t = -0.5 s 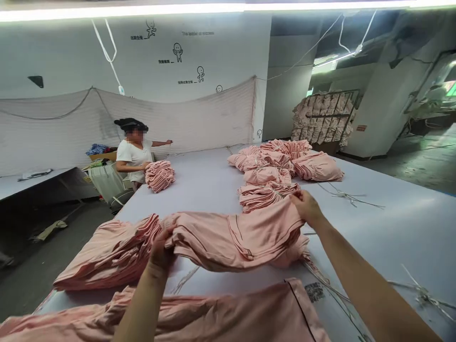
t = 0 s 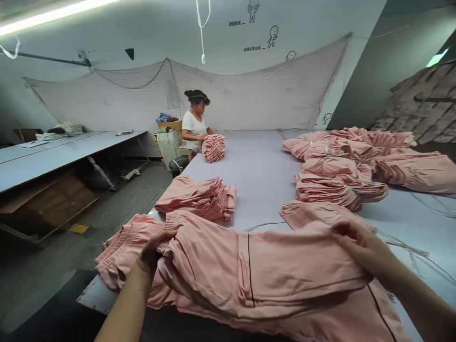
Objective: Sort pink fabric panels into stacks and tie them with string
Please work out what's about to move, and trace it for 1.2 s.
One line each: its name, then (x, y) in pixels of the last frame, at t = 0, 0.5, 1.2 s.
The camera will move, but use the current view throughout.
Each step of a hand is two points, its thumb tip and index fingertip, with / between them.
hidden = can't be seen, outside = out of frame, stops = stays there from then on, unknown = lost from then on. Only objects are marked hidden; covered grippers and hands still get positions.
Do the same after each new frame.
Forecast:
folded pink pants with dark piping: (256, 268) (191, 264) (184, 266)
left hand: (175, 233)/(176, 231) (125, 243)/(136, 232) (119, 239)/(125, 227)
right hand: (330, 234)/(330, 229) (275, 267)/(276, 264) (260, 290)/(264, 280)

